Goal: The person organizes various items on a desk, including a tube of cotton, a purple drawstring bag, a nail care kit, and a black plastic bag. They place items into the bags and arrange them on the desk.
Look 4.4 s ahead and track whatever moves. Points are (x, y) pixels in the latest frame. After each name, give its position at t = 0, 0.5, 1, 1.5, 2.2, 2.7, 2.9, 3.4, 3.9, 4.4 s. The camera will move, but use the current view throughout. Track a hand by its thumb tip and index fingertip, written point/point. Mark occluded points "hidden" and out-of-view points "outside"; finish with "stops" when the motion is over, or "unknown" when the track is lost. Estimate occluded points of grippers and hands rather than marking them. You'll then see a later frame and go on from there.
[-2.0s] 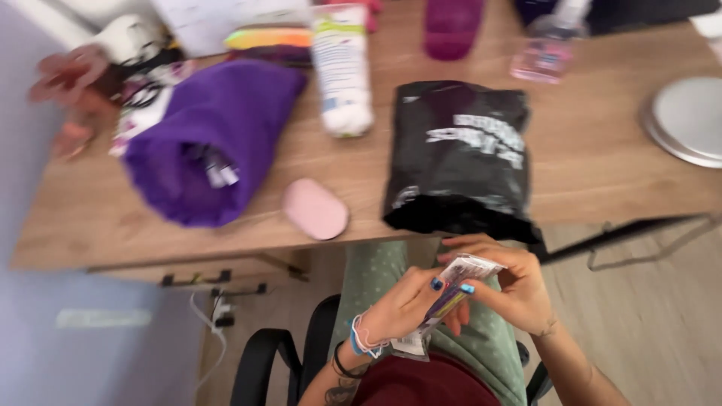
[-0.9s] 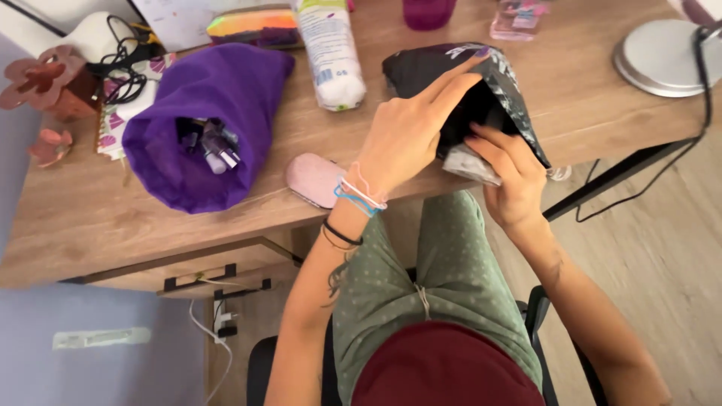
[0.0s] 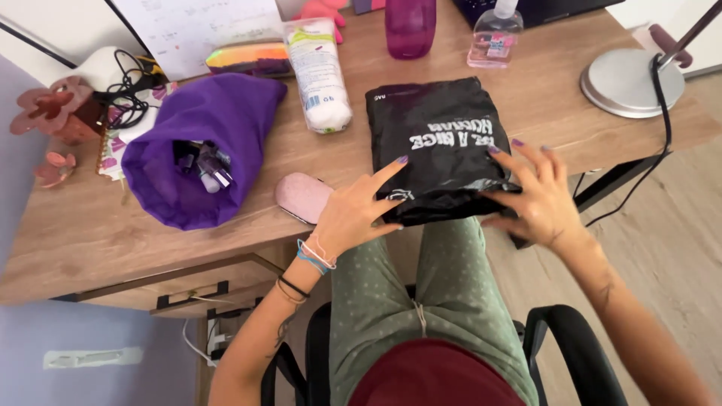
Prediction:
black plastic bag: (440, 149) (439, 64) (414, 101) (412, 109) (440, 148) (425, 144) (430, 145) (420, 164) (431, 174) (401, 162)
left hand: (403, 218)/(397, 201) (362, 37)/(348, 40) (331, 29)/(314, 41) (392, 128)/(364, 103) (388, 168)/(378, 184) (452, 163)/(451, 134) (444, 157)/(421, 121) (416, 206)/(386, 142) (410, 205)/(398, 153) (185, 148)/(119, 118)
right hand: (488, 224)/(487, 193) (511, 44)/(580, 37) (498, 9)/outside (445, 96)/(456, 93) (470, 140)/(484, 138) (464, 134)/(481, 109) (477, 127)/(488, 94) (429, 166)/(423, 130) (437, 188)/(391, 141) (407, 180)/(384, 143)

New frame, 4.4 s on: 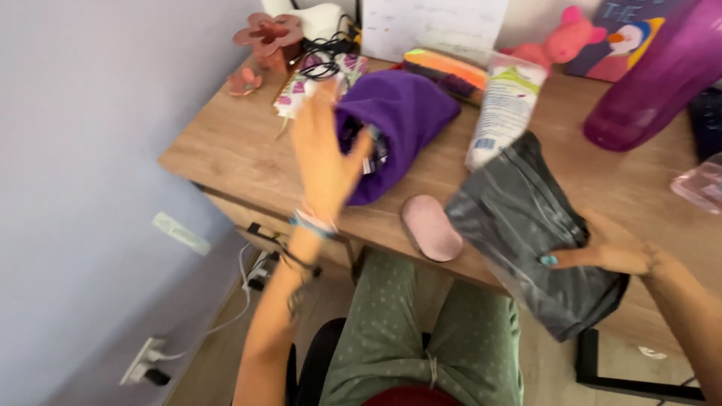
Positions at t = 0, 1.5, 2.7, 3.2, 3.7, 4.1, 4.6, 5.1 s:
black plastic bag: (532, 235) (438, 235) hidden hidden hidden hidden hidden hidden
purple drawstring bag: (393, 126) (389, 140) (403, 147) (418, 153) (428, 154) (428, 154) (428, 154) (422, 150)
pink oval nail kit case: (431, 228) (431, 228) (431, 228) (446, 257) (465, 257) (470, 260) (460, 257) (498, 214)
left hand: (367, 128)/(337, 80) (415, 190)/(420, 175) (422, 210)/(417, 147) (416, 181)/(434, 139) (453, 245)/(471, 227) (464, 254)/(475, 241) (443, 206)/(460, 199) (450, 161)/(452, 157)
right hand: (539, 261)/(531, 209) (410, 201)/(435, 171) (447, 209)/(458, 205) (464, 257)/(451, 226) (487, 267)/(472, 239) (491, 276)/(477, 249) (468, 280)/(457, 265) (509, 243)/(514, 247)

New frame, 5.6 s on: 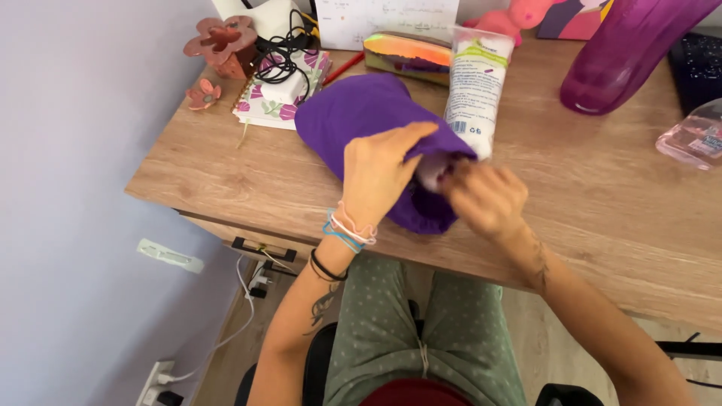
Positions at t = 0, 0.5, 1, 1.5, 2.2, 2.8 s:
purple drawstring bag: (386, 141) (390, 147) (384, 149) (395, 161) (388, 149) (381, 144)
left hand: (419, 155)/(436, 132) (442, 171)/(452, 164) (429, 188)/(435, 178) (372, 268)/(402, 227) (482, 234)/(496, 164) (497, 187)/(495, 182)
right hand: (443, 181)/(446, 189) (458, 165)/(496, 125) (442, 145)/(436, 133) (507, 215)/(492, 184) (535, 210)/(532, 228) (543, 221)/(560, 253)

